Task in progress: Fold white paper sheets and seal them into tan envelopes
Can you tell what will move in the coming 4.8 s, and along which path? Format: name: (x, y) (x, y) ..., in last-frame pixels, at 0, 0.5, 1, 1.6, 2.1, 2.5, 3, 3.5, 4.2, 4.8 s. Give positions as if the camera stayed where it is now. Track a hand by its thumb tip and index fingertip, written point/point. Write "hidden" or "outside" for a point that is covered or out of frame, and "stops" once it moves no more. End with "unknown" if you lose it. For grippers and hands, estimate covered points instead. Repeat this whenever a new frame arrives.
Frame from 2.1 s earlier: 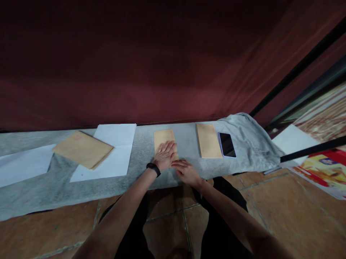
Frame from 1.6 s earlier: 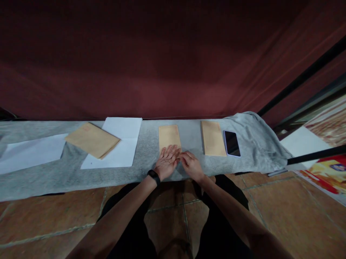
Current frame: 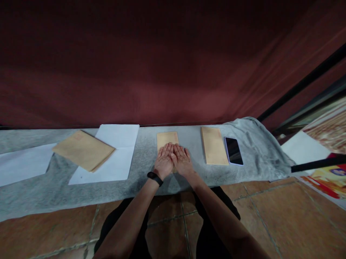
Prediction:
tan envelope: (169, 150) (169, 150) (169, 150) (169, 150) (169, 150) (169, 150) (169, 150) (170, 151) (176, 144) (180, 140)
left hand: (172, 157)/(174, 147) (167, 153)/(166, 143) (168, 154)/(165, 144) (171, 159)/(168, 147) (169, 160)/(168, 149) (168, 162)/(165, 151) (168, 164)/(164, 153) (170, 164)/(167, 153) (175, 164)/(174, 159) (182, 164)/(180, 158)
right hand: (173, 156)/(173, 147) (171, 149)/(172, 141) (173, 148)/(175, 140) (170, 143)/(171, 135) (171, 152)/(172, 142) (175, 170)/(174, 159) (183, 166)/(181, 162) (177, 167)/(180, 166) (187, 158)/(189, 157) (190, 159)/(191, 163)

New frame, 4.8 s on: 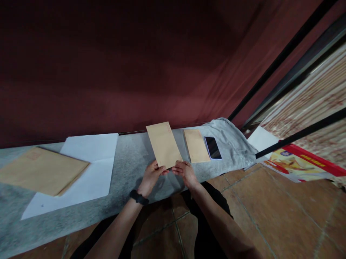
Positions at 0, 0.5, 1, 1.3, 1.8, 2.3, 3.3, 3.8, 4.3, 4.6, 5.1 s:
tan envelope: (164, 145) (166, 150) (164, 154) stops
right hand: (175, 161)/(176, 165) (177, 163)/(180, 166) (175, 168)/(171, 163) (171, 169)/(167, 162) (161, 155)/(159, 147) (158, 150)/(156, 142) (157, 155)/(153, 148) (160, 156)/(156, 149) (169, 174)/(163, 165) (170, 184)/(165, 171) (171, 186)/(167, 174)

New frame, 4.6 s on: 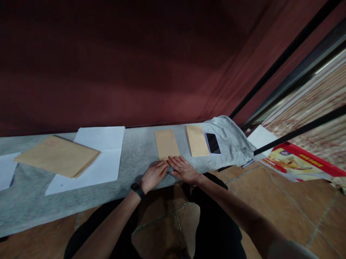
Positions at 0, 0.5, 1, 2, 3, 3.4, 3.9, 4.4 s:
left hand: (166, 169)/(171, 168) (159, 170)/(166, 164) (162, 165)/(166, 161) (160, 166)/(156, 160) (170, 157)/(173, 150) (173, 172)/(172, 160) (165, 172)/(159, 161) (164, 161)/(157, 157)
right hand: (171, 174)/(167, 162) (172, 176)/(169, 165) (175, 162)/(170, 157) (172, 177)/(167, 168) (176, 171)/(170, 163) (174, 173)/(172, 162) (174, 171)/(176, 160) (172, 170)/(175, 159)

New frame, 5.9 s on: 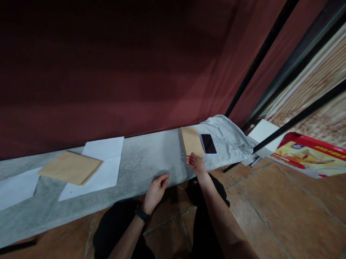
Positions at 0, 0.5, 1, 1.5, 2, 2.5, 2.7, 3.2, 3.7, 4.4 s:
white paper sheet: (103, 165) (103, 165) (101, 165) (102, 164) (105, 166) (151, 159) (154, 160) stops
left hand: (168, 180)/(170, 178) (124, 172)/(117, 167) (114, 175)/(113, 176) (108, 174)/(109, 176) (122, 166)/(123, 167) (170, 169)/(172, 165) (175, 168)/(176, 166) (154, 164)/(152, 156) (156, 171)/(153, 162) (149, 166)/(145, 158)
right hand: (191, 153)/(190, 157) (185, 158)/(184, 161) (181, 160)/(182, 161) unknown

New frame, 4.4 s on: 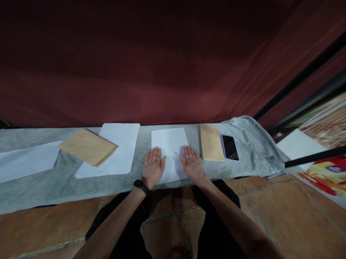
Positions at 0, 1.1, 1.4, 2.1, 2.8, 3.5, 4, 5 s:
left hand: (163, 159)/(160, 150) (157, 140)/(155, 133) (160, 139)/(157, 132) (165, 137)/(161, 131) (169, 155)/(170, 144) (162, 158)/(157, 147) (180, 177)/(179, 164) unknown
right hand: (181, 158)/(183, 149) (179, 138)/(181, 132) (179, 136)/(182, 131) (173, 136)/(176, 130) (173, 150)/(174, 140) (181, 156)/(184, 146) (177, 166)/(176, 155) (188, 147)/(186, 141)

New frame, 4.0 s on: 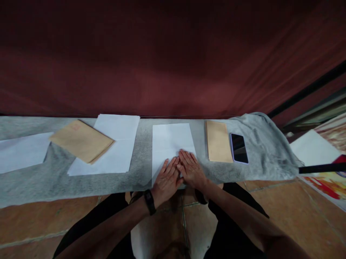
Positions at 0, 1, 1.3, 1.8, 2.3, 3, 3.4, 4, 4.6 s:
right hand: (180, 166)/(179, 154) (192, 145)/(191, 139) (192, 143)/(190, 137) (176, 158)/(173, 147) (181, 154)/(185, 142) (178, 161)/(179, 148) (178, 163)/(181, 149) (186, 149)/(189, 139) (172, 137)/(173, 130)

